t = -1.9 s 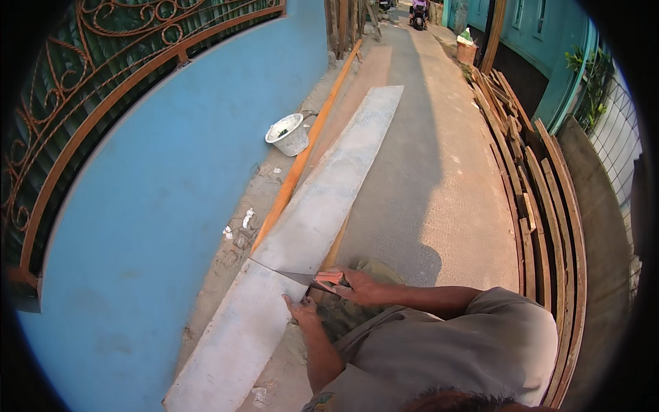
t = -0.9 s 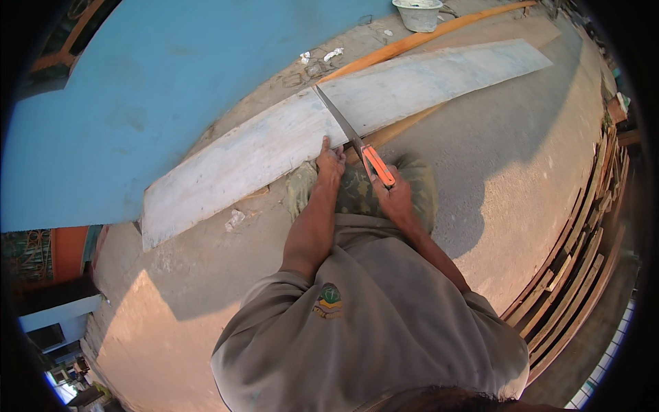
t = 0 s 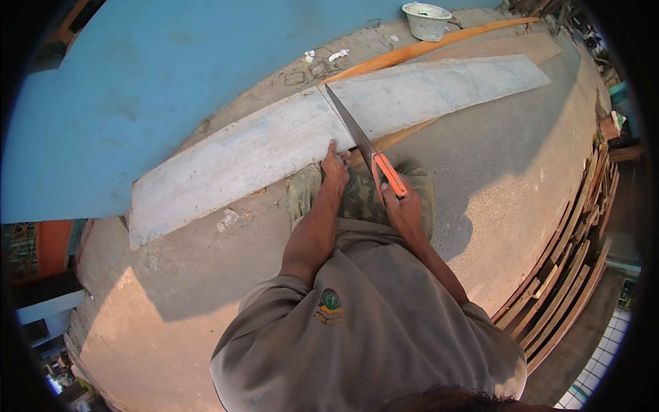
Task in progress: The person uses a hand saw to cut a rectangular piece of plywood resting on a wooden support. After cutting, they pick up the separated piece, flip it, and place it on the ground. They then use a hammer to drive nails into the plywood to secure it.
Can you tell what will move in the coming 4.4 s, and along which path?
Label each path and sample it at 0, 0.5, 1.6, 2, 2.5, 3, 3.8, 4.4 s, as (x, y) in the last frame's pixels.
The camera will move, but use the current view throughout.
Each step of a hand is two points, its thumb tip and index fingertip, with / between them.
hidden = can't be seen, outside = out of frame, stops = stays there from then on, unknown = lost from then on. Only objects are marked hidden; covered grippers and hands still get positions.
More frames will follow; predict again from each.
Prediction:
hand saw with orange handle: (368, 149) (375, 164) (362, 137) (368, 157) (361, 135) (361, 128) (352, 118) (339, 109)
short plywood piece, white on one side: (235, 165) (236, 166) (242, 164) (241, 164) (247, 157) (247, 148) (245, 148) (239, 151)
left hand: (331, 140)/(336, 145) (333, 142)/(338, 146) (338, 145)/(342, 146) (334, 144)/(338, 146) (333, 141)/(339, 145) (314, 106)/(326, 114) (315, 113)/(324, 122) (317, 112)/(324, 121)
right hand: (386, 186)/(387, 176) (396, 202)/(395, 197) (375, 170)/(377, 162) (387, 198)/(390, 187) (378, 176)/(381, 165) (379, 175)/(382, 160) (373, 166)/(374, 153) (358, 149)/(363, 134)

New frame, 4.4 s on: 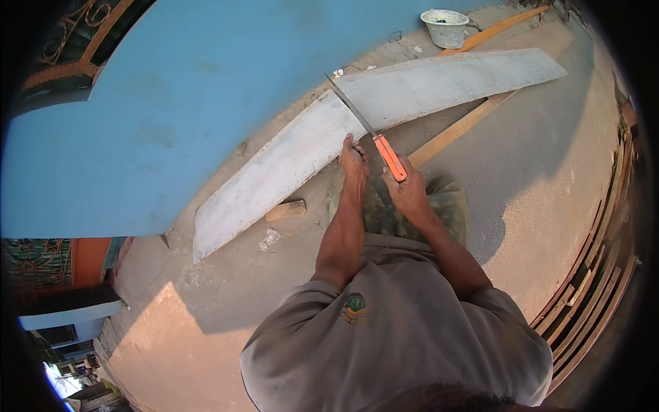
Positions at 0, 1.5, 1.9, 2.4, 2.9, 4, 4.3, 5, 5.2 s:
hand saw with orange handle: (371, 132) (458, 139) (503, 149) (495, 187) (491, 187) (492, 174) stops
short plywood piece, white on one side: (276, 173) (286, 176) (294, 156) (294, 156) (294, 156) (294, 156) (294, 156) (283, 190) (283, 180)
long plywood piece, white on one side: (448, 80) (448, 80) (445, 67) (470, 79) (491, 65) (508, 52) (507, 34) (504, 52) (504, 52)
left hand: (349, 133)/(357, 142) (320, 209)/(320, 213) (405, 155)/(400, 133) (391, 145)/(395, 127) (414, 123)/(424, 104) (485, 24)/(475, 16) (374, 62)/(367, 61) (259, 232)/(274, 243) (270, 229)/(279, 231)
right hand: (391, 171)/(395, 155) (483, 177)/(482, 175) (501, 172)/(503, 174) (468, 223)/(474, 218) (460, 221)/(467, 218) (497, 100)/(488, 104) (506, 74)/(508, 82) (425, 153)/(428, 148) (367, 169)/(372, 154)

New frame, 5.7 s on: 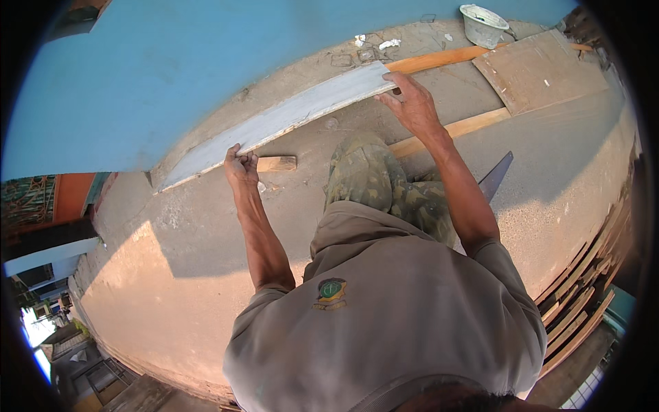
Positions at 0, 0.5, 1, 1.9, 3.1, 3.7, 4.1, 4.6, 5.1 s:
short plywood piece, white on one side: (278, 122) (333, 125) (331, 127) (335, 151) (327, 175) (326, 140) (361, 127) (412, 101) (410, 116)
left hand: (234, 144)/(240, 148) (245, 145)/(250, 145) (203, 154)/(196, 164) (249, 160)/(254, 156) (249, 170)/(252, 172) (277, 162)/(275, 156) (332, 150)/(332, 145) (344, 129)/(344, 125) (409, 145)/(413, 146)
right hand: (379, 98)/(385, 79) (425, 79)/(445, 69) (429, 59)/(446, 54) (491, 152)/(491, 158) (514, 119)/(521, 117) (442, 154)/(447, 149) (489, 134)/(497, 135) (520, 110)/(508, 106) (468, 128)/(457, 131)

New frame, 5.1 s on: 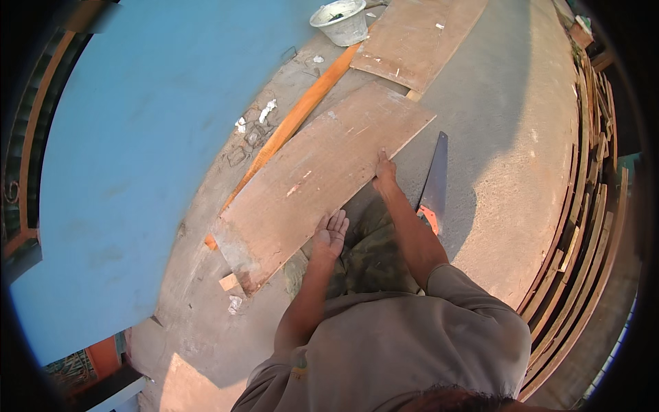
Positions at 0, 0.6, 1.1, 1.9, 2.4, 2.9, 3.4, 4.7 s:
short plywood piece, white on one side: (317, 177) (298, 196) (253, 189) (299, 362) (293, 107) (297, 48) (307, 209) (321, 177)
long orange wooden batten: (307, 103) (307, 103) (307, 103) (307, 103) (307, 103) (307, 103) (307, 103) (286, 119)
left hand: (325, 214)/(331, 210) (254, 264)/(253, 262) (203, 254)/(202, 241) outside/(130, 394) (296, 197)/(296, 189) (205, 224)/(221, 198) (240, 306)/(248, 302) (208, 213)/(213, 212)
right hand: (381, 148)/(376, 154) (382, 168)/(398, 150) (214, 211)/(148, 199) unknown

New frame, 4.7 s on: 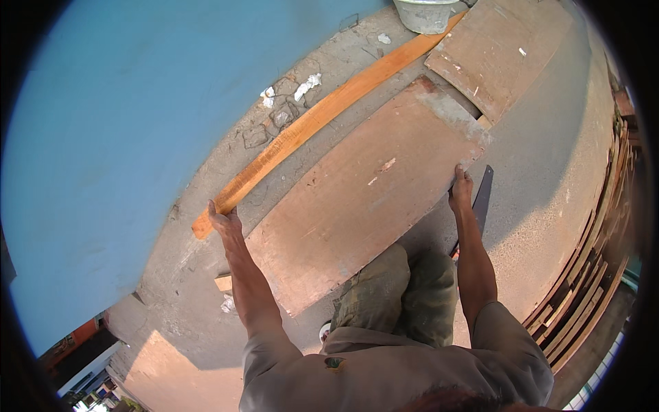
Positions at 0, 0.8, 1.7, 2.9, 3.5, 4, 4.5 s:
short plywood piece, white on one side: (366, 191) (399, 157) (399, 157) (399, 157) (399, 157) (383, 174) (389, 161)
long plywood piece, white on one side: (499, 51) (503, 38) (503, 44) (535, 72) (517, 32) hidden hidden
long orange wooden batten: (335, 103) (335, 81) stops
left hand: (209, 201)/(215, 197) (268, 243)/(245, 249) (429, 119)/(413, 106) (534, 139)/(531, 120) (353, 166)/(317, 155) (317, 179)/(294, 172) (327, 156)/(303, 158)
right hand: (459, 164)/(454, 166) (488, 113)/(488, 124) (488, 98)/(501, 106) (524, 142)/(514, 142) (478, 217)/(472, 223) (419, 201)/(413, 209) (434, 179)/(427, 186)

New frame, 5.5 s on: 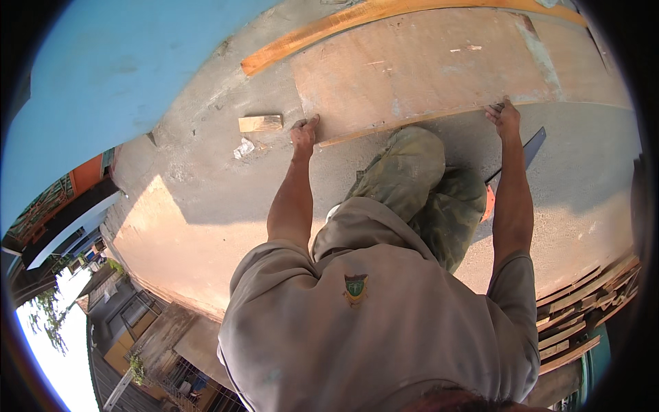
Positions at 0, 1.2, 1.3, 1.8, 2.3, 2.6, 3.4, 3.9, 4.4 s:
hand saw with orange handle: (505, 173) (505, 173) (505, 173) (505, 173) (504, 178) (498, 180) (598, 98) (590, 67) (590, 67)
short plywood piece, white on one side: (427, 67) (447, 64) (444, 63) (452, 66) stops
left hand: (316, 116)/(311, 122) (316, 122)/(314, 126) (315, 122)/(314, 125) (328, 110)/(304, 101) (500, 70)/(485, 42) (496, 81)/(485, 53) (496, 93)/(484, 61) (496, 95)/(481, 66) (500, 84)/(487, 61)
right hand: (506, 94)/(497, 100) (498, 100)/(490, 103) (496, 98)/(489, 102) (502, 129)/(503, 139) (474, 214)/(484, 220) (471, 224)/(486, 226) (590, 125)/(598, 136) (562, 67)/(581, 82) (561, 71)/(580, 85)

